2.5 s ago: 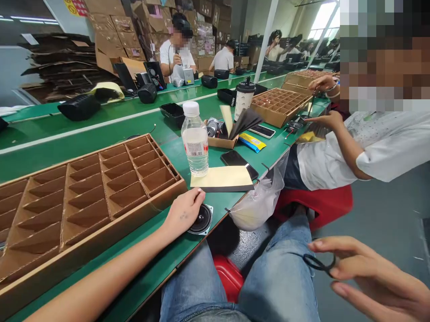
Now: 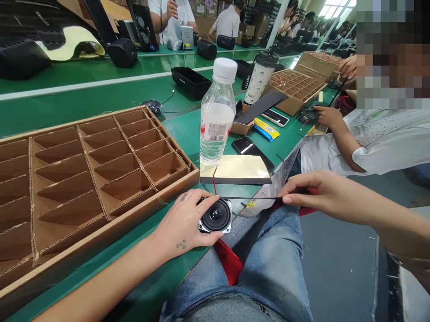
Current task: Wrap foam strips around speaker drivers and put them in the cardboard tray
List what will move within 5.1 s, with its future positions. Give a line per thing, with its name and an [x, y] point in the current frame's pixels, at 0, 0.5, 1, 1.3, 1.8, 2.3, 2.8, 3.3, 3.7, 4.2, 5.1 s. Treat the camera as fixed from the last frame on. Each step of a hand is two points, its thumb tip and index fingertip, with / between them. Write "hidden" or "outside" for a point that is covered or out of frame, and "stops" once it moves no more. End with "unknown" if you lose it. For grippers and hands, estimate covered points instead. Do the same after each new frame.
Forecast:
black speaker driver with red wire: [215, 215] [218, 215] [218, 215] [218, 215] [218, 215] [219, 220] [217, 224] [218, 224] [218, 224] [221, 216] [217, 220]
thin black foam strip: [259, 198] [268, 184] [275, 194] [274, 211] [269, 238] [266, 237] [252, 204] [254, 218] [254, 234] [245, 219] [227, 198]
left hand: [216, 229]/[219, 199] [218, 227]/[221, 199] [220, 226]/[220, 200] [221, 226]/[220, 199] [220, 226]/[224, 200] [219, 245]/[221, 202] [211, 242]/[212, 208] [212, 241]/[217, 204] [209, 241]/[223, 206] [223, 234]/[225, 193] [212, 244]/[213, 202]
right hand: [278, 197]/[279, 204] [323, 168]/[298, 173] [331, 192]/[335, 192] [323, 228]/[330, 233] [309, 281]/[314, 285] [304, 272]/[305, 277] [297, 210]/[302, 211] [294, 236]/[297, 238] [291, 273]/[295, 280] [275, 251]/[276, 255] [263, 197]/[267, 197]

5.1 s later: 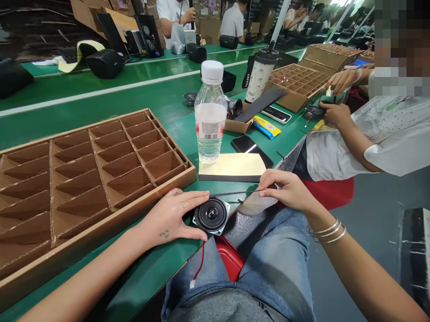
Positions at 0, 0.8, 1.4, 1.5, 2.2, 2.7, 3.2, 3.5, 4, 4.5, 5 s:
thin black foam strip: [222, 194] [226, 201] [228, 206] [228, 206] [217, 195] [219, 196] [221, 200] [223, 201] [226, 205] [228, 208] [228, 209]
left hand: [206, 238]/[209, 198] [209, 234]/[214, 198] [212, 234]/[222, 201] [213, 233]/[223, 201] [215, 232]/[215, 185] [213, 238]/[214, 195] [215, 238]/[215, 200] [214, 236]/[217, 200] [219, 234]/[222, 200] [220, 233]/[227, 203] [221, 232]/[226, 204]
right hand: [257, 193]/[261, 193] [258, 214]/[261, 217] [249, 233]/[250, 235] [247, 236]/[246, 235] [237, 185]/[236, 185] [244, 192]/[243, 192] [245, 202]/[243, 201] [244, 205]/[242, 206] [240, 210]/[236, 213] [236, 213]/[233, 215] [236, 209]/[233, 213]

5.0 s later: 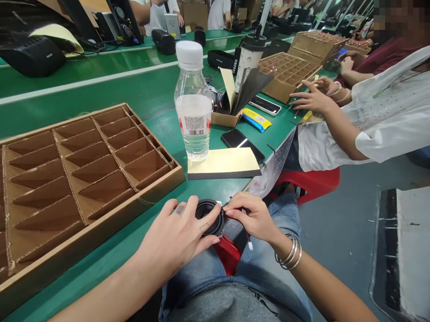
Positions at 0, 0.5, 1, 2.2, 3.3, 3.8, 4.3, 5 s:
black speaker driver with red wire: [209, 217] [209, 218] [208, 219] [16, 86] hidden hidden hidden hidden
black speaker driver with red wire: hidden hidden hidden hidden outside [50, 275] [184, 222] [193, 203]
thin black foam strip: hidden hidden hidden hidden [212, 185] [245, 217] [313, 283] [282, 256]
left hand: [213, 234]/[217, 204] [213, 235]/[218, 203] [214, 237]/[220, 204] [42, 99]/[24, 79] outside unknown
right hand: [226, 210]/[224, 213] [226, 212]/[223, 214] [228, 224]/[219, 218] [203, 176]/[184, 175] [226, 186]/[219, 192] unknown

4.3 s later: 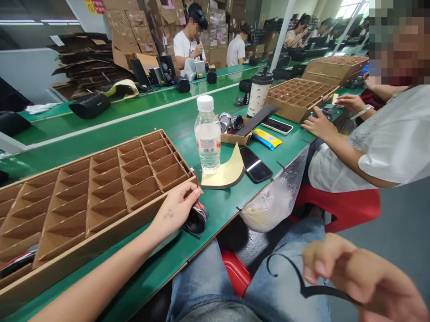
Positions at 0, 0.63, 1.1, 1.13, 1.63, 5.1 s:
black speaker driver with red wire: [196, 218] [204, 206] [202, 212] [202, 215] [205, 224] [209, 226]
thin black foam strip: [302, 286] [264, 245] [249, 246] [247, 247] [249, 239] [248, 215]
left hand: [206, 187]/[201, 197] [211, 197]/[213, 195] [199, 221]/[210, 199] [200, 223]/[211, 200] [205, 249]/[209, 201] [210, 247]/[210, 212]
right hand: [364, 319]/[338, 304] [269, 258]/[270, 236] [242, 244]/[238, 204] [240, 243]/[236, 208] [210, 210]/[215, 213] unknown

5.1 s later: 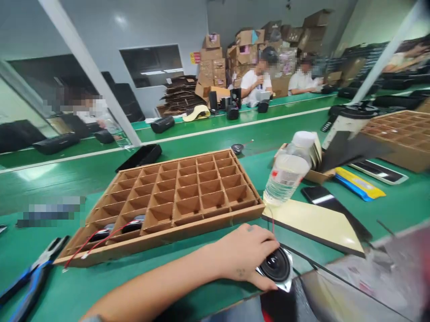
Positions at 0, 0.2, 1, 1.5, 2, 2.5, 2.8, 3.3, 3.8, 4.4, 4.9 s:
black speaker driver with red wire: [275, 265] [270, 258] [269, 255] [270, 255] [271, 258] [274, 266] [275, 268] [276, 269] [278, 271] [273, 261] [271, 264]
thin black foam strip: [339, 279] [347, 283] [354, 271] [354, 307] outside [336, 270] [326, 262] [330, 283] [330, 312] [296, 242] [292, 249]
left hand: [275, 293]/[276, 249] [268, 281]/[277, 242] [264, 269]/[278, 241] [265, 271]/[281, 242] [271, 277]/[284, 248] [262, 276]/[286, 255] [264, 289]/[275, 248] [268, 288]/[278, 248] [268, 287]/[286, 254] [264, 273]/[278, 224] [264, 285]/[270, 243]

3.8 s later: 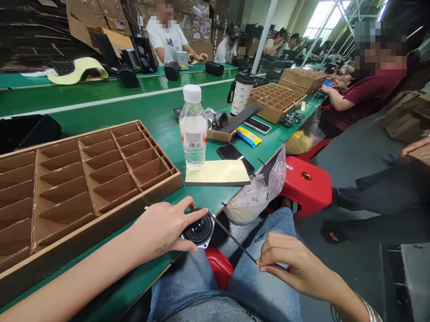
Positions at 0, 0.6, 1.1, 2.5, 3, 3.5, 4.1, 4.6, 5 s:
black speaker driver with red wire: [199, 227] [190, 223] [191, 226] [196, 227] [190, 222] [191, 222] [193, 224] [196, 226] [197, 226]
thin black foam strip: [230, 234] [206, 199] [206, 205] [213, 223] [198, 202] [199, 204] [204, 208] [208, 213] [208, 214]
left hand: [191, 246]/[204, 211] [183, 238]/[194, 189] [184, 247]/[191, 208] [198, 245]/[207, 213] [183, 230]/[195, 193] [181, 237]/[194, 205] [186, 240]/[195, 209] [192, 241]/[201, 208] [193, 241]/[204, 210]
right hand: [262, 266]/[259, 271] [236, 183]/[237, 185] [240, 202]/[239, 204] [227, 245]/[229, 249] [215, 202]/[216, 203] [215, 205]/[219, 206] [215, 213]/[216, 214] [214, 217]/[215, 220] [211, 214]/[213, 215]

